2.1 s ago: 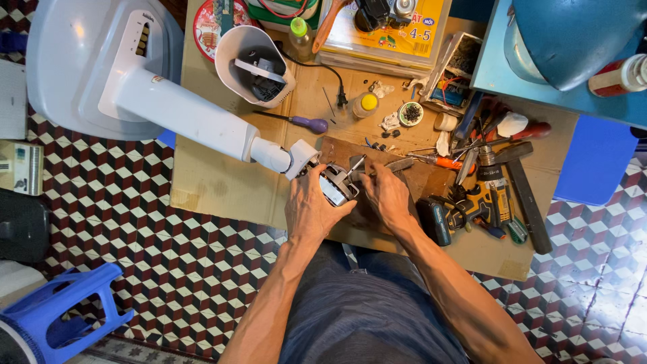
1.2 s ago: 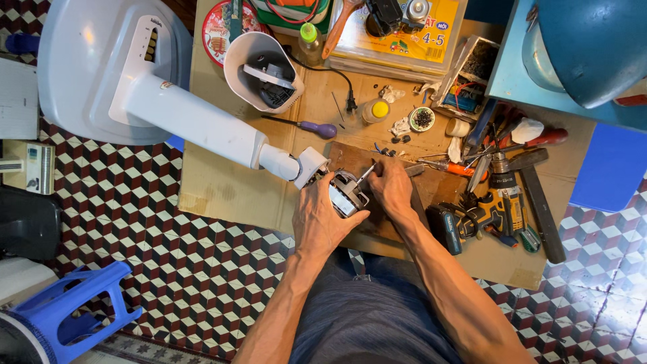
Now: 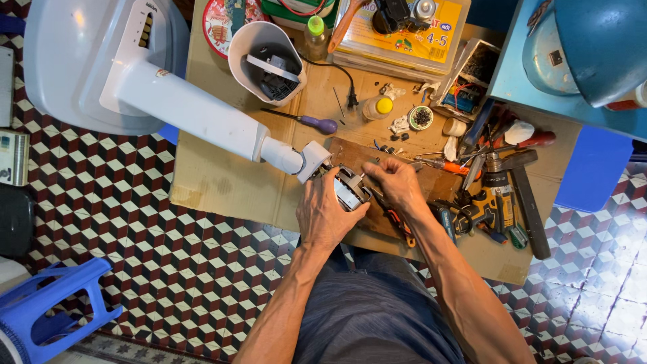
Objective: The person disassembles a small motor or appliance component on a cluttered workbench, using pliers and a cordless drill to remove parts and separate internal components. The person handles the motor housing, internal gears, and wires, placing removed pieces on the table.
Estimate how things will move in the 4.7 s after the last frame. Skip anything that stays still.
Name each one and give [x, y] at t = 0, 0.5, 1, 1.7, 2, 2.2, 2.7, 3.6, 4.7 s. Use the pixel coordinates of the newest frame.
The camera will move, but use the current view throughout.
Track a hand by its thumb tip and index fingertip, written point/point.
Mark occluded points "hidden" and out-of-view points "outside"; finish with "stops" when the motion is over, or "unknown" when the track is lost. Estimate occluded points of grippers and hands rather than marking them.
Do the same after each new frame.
small gray piece of sandpaper: [372, 168] hidden hidden [367, 178] [367, 174] [366, 172] [379, 162] [400, 144] [396, 148]
right hand: [365, 169]/[373, 181] [365, 173]/[370, 179] [370, 173]/[369, 172] [368, 174]/[362, 167] [370, 173]/[364, 166] [367, 173]/[364, 172] [365, 174]/[363, 176] [399, 147]/[409, 150] [369, 184]/[361, 190]

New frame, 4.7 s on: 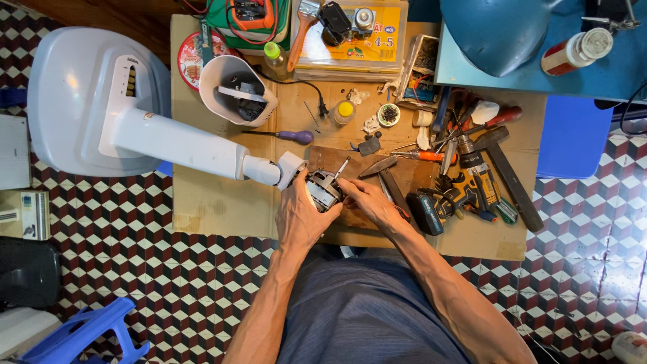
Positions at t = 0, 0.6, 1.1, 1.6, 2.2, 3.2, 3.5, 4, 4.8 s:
fan motor with copper windings and shaft: [320, 193] [320, 191] [312, 190] [304, 192] [294, 189] [286, 184] [283, 189] [277, 189] [277, 198]
round metal motor end cover: [329, 183] [329, 180] [324, 179] [318, 177] [311, 168] [300, 162] [297, 163] stops
left hand: [341, 206]/[303, 166] [339, 210]/[302, 183] [331, 202]/[299, 179] [324, 205]/[290, 176] [307, 205]/[284, 180] [299, 204]/[280, 184] [287, 200]/[287, 189] [283, 205]/[270, 176] [273, 203]/[285, 199]
right hand: [343, 183]/[341, 190] [344, 185]/[345, 193] [335, 184]/[342, 186] [302, 181]/[325, 169] [298, 171]/[320, 162] [283, 166]/[313, 148] [279, 168]/[313, 144] stops

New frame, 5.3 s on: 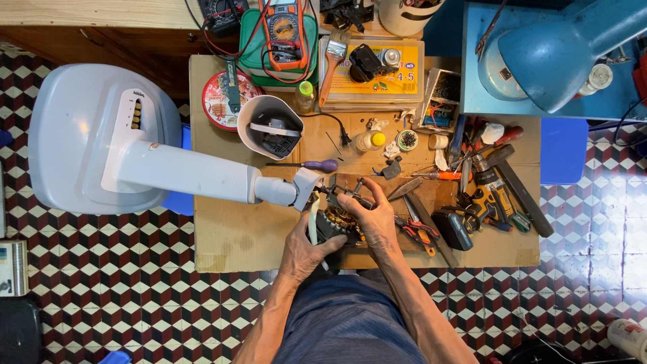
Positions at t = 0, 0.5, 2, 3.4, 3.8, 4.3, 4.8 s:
fan motor with copper windings and shaft: [335, 224] [309, 260] [368, 243] [392, 251] [393, 251] [389, 252] [376, 259]
round metal motor end cover: [351, 197] [371, 179] [366, 212] stops
left hand: [344, 240]/[325, 218] [320, 260]/[304, 243] [354, 238]/[364, 239] [414, 272]/[382, 242] [417, 271]/[384, 240] [401, 264]/[380, 247] [353, 262]/[368, 244]
right hand: [343, 200]/[362, 179] [363, 179]/[377, 165] [383, 199]/[386, 246] [410, 245]/[399, 237] [427, 221]/[415, 216] [412, 231]/[398, 224] [394, 249]/[381, 241]

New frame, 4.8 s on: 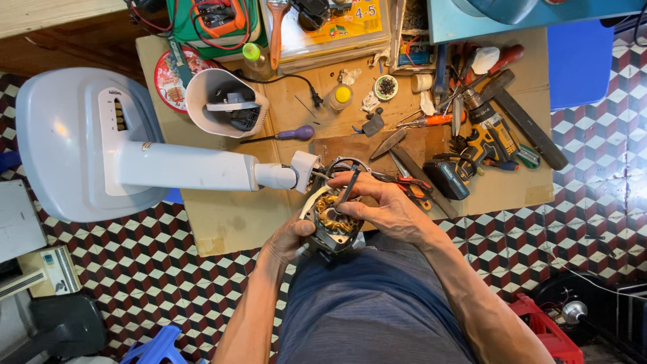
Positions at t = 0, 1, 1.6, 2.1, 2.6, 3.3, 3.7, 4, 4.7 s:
fan motor with copper windings and shaft: [335, 220] [347, 221] [350, 214] [340, 191] [317, 171] [318, 180] [333, 175] [334, 170] [303, 192]
left hand: [309, 226]/[338, 204] [332, 257]/[347, 198] [336, 244]/[339, 189] [297, 218]/[323, 197] [275, 210]/[312, 186] [289, 196]/[314, 171] [318, 187]/[327, 169] [319, 183]/[331, 164] [265, 200]/[304, 171]
right hand: [345, 210]/[335, 202] [345, 259]/[361, 201] [346, 252]/[368, 194] [333, 225]/[354, 173] [316, 191]/[330, 162] [317, 207]/[329, 172] [349, 189]/[342, 175] [352, 179]/[343, 171] [354, 221]/[345, 192]

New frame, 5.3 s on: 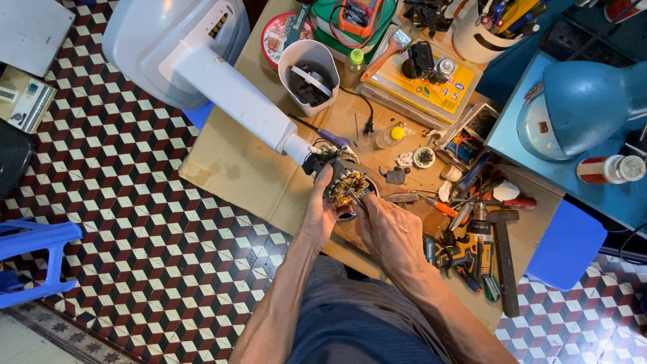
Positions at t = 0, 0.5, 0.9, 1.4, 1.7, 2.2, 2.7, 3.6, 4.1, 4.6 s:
fan motor with copper windings and shaft: [343, 184] [342, 181] [337, 182] [337, 182] [346, 183] [344, 183] [322, 180] [331, 169] stops
red and black handled pliers: [389, 237] [389, 237] [389, 237] [389, 237] [389, 237] [389, 237] [389, 237] [415, 220] [394, 210] [397, 202]
left hand: [324, 170]/[343, 171] [315, 168]/[338, 169] [306, 169]/[336, 168] [314, 173]/[331, 167] [329, 177]/[344, 169] [353, 198]/[349, 177] [314, 171]/[325, 165] [319, 162]/[326, 158] [328, 167]/[332, 161] [335, 175]/[329, 163]
right hand: [355, 208]/[367, 208] [359, 200]/[359, 211] [362, 209]/[365, 234] [374, 208]/[379, 207] [356, 193]/[358, 172] [355, 211]/[353, 174] [416, 180]/[414, 176] [413, 234]/[402, 223] [387, 224]/[389, 210] [390, 212]/[392, 211]

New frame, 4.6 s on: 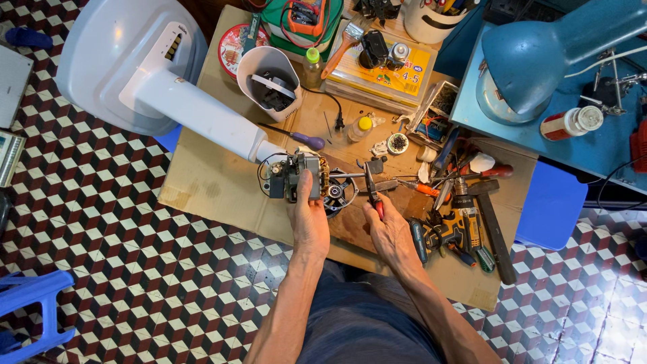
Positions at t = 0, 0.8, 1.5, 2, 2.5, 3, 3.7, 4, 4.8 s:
fan motor with copper windings and shaft: [305, 176] [300, 183] [295, 184] [296, 183] [307, 189] [300, 182] [299, 186] [306, 185] [307, 188]
left hand: [305, 179]/[300, 168] [307, 192]/[305, 179] [299, 189]/[305, 183] [306, 189]/[301, 177] [288, 180]/[310, 185] [294, 187]/[303, 179] [291, 190]/[302, 184] [312, 193]/[308, 181] [300, 192]/[310, 184]
right hand: [368, 205]/[371, 204] [362, 195]/[369, 204] [356, 195]/[359, 205] [356, 198]/[365, 213] [363, 194]/[377, 193] [356, 200]/[365, 209] [355, 204]/[366, 209] [361, 206]/[368, 224] [359, 205]/[366, 215]

